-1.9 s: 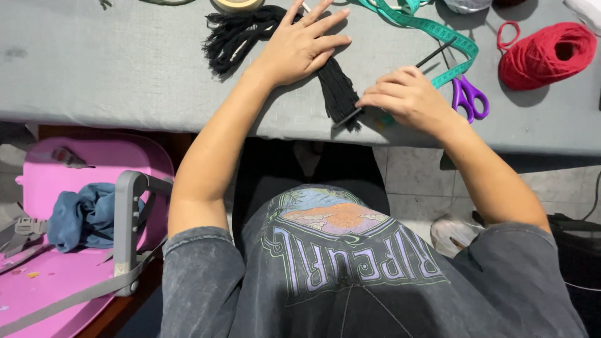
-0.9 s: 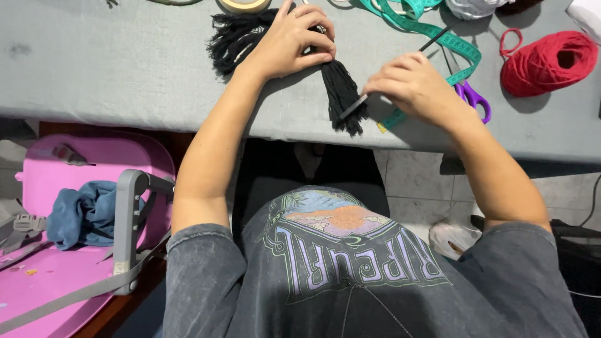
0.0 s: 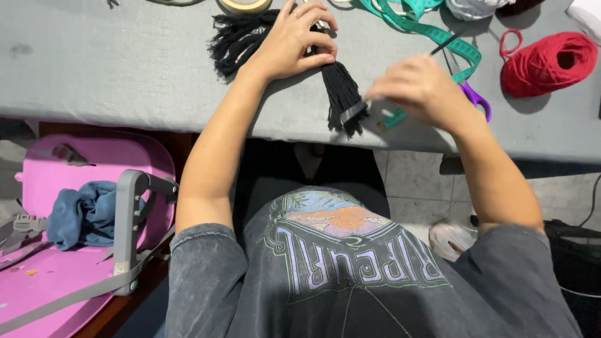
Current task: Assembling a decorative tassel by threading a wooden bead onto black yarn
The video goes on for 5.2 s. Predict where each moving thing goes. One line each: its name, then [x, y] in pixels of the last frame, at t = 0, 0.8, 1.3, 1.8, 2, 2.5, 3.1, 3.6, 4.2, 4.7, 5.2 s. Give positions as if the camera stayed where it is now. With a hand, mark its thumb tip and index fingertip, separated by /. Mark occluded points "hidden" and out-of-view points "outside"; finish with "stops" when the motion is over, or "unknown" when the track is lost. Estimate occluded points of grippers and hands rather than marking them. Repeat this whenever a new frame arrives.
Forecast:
black rat-tail comb: [390, 84] [391, 76] [395, 102] [386, 43] [389, 57] [395, 62] [403, 68] [409, 83] [411, 103] [406, 110] [399, 85]
right hand: [381, 90]/[368, 91] [379, 79]/[367, 83] [384, 101]/[367, 107] [356, 53]/[348, 50] [364, 66]/[353, 65] [369, 69]/[364, 69] [375, 79]/[369, 79] [384, 93]/[377, 93] [384, 116]/[378, 111] [381, 124]/[373, 121] [373, 97]/[368, 93]

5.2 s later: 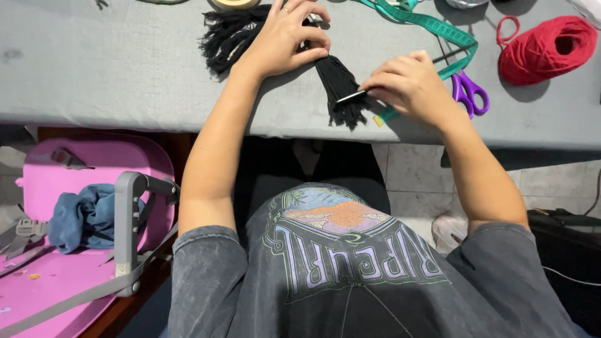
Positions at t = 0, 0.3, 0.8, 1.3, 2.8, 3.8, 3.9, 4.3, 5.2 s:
black rat-tail comb: [394, 78] [398, 90] [384, 74] [393, 74] [411, 96] [415, 30] [432, 32] [415, 68] [378, 52]
left hand: [330, 53]/[324, 52] [329, 53]/[325, 52] [362, 65]/[373, 33] [360, 68]/[373, 33] [359, 70]/[368, 31] [317, 123]/[332, 112] [314, 78]/[327, 69] [324, 70]/[335, 62] [309, 81]/[322, 67]
right hand: [368, 91]/[364, 87] [378, 96]/[369, 98] [360, 84]/[351, 86] [366, 87]/[358, 88] [389, 101]/[380, 104] [398, 31]/[391, 29] [415, 34]/[410, 29] [398, 63]/[393, 60] [349, 59]/[342, 56]

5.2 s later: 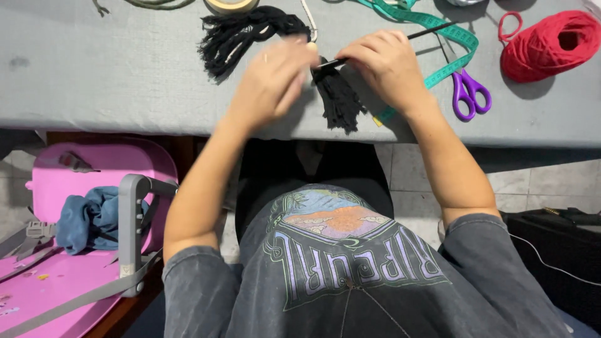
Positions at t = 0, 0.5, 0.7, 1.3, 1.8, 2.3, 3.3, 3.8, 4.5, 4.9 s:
black rat-tail comb: [376, 50] [385, 79] [387, 39] [379, 61] [369, 38] [385, 58] [369, 61] [380, 95] [379, 58] [380, 84]
left hand: [306, 80]/[319, 66] [309, 88]/[327, 51] [305, 88]/[325, 46] [310, 53]/[317, 61] [314, 56]/[315, 61] [314, 59]/[318, 62] [315, 57]/[318, 62] [317, 101]/[339, 71] [315, 101]/[326, 64] [325, 112]/[332, 60]
right hand: [347, 57]/[340, 55] [363, 87]/[355, 89] [355, 50]/[351, 51] [355, 69]/[345, 75] [342, 54]/[337, 54] [356, 77]/[348, 77] [348, 73]/[342, 73] [359, 107]/[347, 109] [347, 68]/[338, 70] [356, 94]/[346, 93]

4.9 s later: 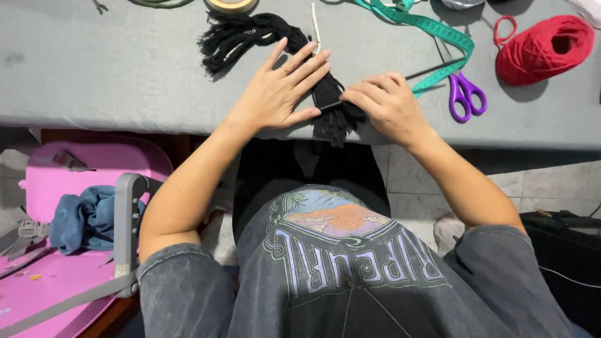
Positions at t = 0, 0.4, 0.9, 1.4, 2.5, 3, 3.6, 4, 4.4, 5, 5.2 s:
black rat-tail comb: [377, 87] [386, 105] [396, 72] [367, 70] [374, 72] [389, 109] [386, 110] [411, 91] [392, 67] [373, 81] [377, 94]
black yarn tassel with wooden bead: [326, 80] [325, 83] [321, 79] [320, 81] [325, 83] [324, 86] [326, 83] [327, 80] [317, 72] [320, 74] [320, 78]
left hand: [323, 115]/[330, 64] [325, 116]/[330, 62] [323, 161]/[344, 110] [303, 86]/[312, 79] [323, 71]/[322, 76] [322, 70]/[321, 76] [321, 67]/[321, 75] [328, 95]/[330, 66] [328, 176]/[334, 126] [321, 110]/[330, 73] [324, 145]/[333, 80]
right hand: [354, 97]/[345, 96] [359, 114]/[351, 114] [362, 84]/[355, 81] [344, 81]/[331, 78] [350, 91]/[337, 90] [360, 128]/[346, 125] [358, 123]/[345, 123] [383, 104]/[370, 98] [367, 71]/[354, 70] [348, 92]/[336, 88] [351, 107]/[341, 107]

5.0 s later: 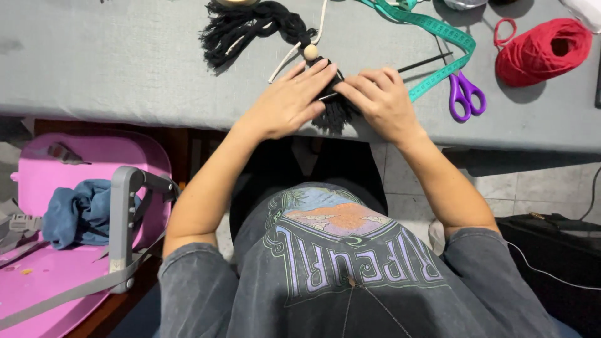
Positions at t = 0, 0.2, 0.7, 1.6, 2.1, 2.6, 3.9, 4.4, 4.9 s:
black rat-tail comb: [376, 79] [379, 93] [385, 92] [379, 83] [385, 73] [403, 86] [419, 85] [396, 67] [374, 66]
black yarn tassel with wooden bead: [323, 71] [323, 75] [322, 74] [322, 73] [323, 74] [322, 75] [325, 81] [321, 88] [320, 83]
left hand: [323, 107]/[333, 70] [326, 142]/[335, 78] [319, 157]/[335, 78] [320, 157]/[336, 78] [321, 156]/[336, 79] [325, 160]/[349, 102] [314, 80]/[322, 68] [314, 75]/[316, 75] [309, 73]/[317, 64]
right hand: [350, 90]/[338, 86] [353, 105]/[343, 105] [357, 106]/[347, 104] [354, 99]/[340, 97] [360, 92]/[340, 89] [366, 104]/[355, 107] [394, 90]/[383, 91] [372, 67]/[366, 65] [358, 80]/[340, 81]

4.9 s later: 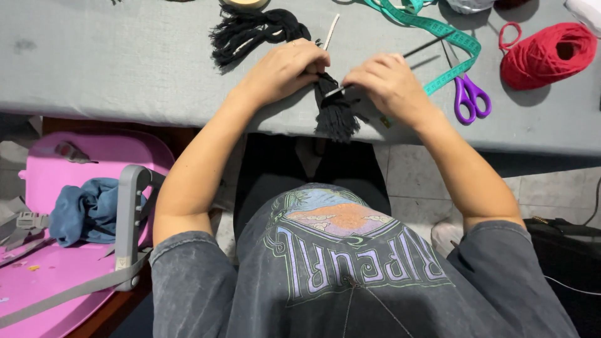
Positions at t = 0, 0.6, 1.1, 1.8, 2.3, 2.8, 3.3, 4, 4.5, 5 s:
black rat-tail comb: [380, 68] [376, 50] [395, 92] [393, 99] [370, 68] [394, 99] [379, 92] [387, 67] [369, 58] [379, 90]
left hand: [315, 74]/[324, 64] [317, 72]/[320, 67] [319, 68]/[318, 66] [320, 69]/[318, 68] [320, 68]/[318, 68] [319, 69]/[319, 66] [319, 69]/[319, 68] [317, 149]/[337, 117] [309, 70]/[314, 60] [323, 68]/[318, 71]
right hand: [364, 81]/[346, 82] [348, 64]/[341, 61] [365, 104]/[354, 105] [363, 115]/[349, 117] [349, 79]/[338, 79] [370, 109]/[352, 114] [352, 102]/[340, 104] [363, 74]/[355, 71] [342, 66]/[332, 66] [353, 100]/[339, 102]

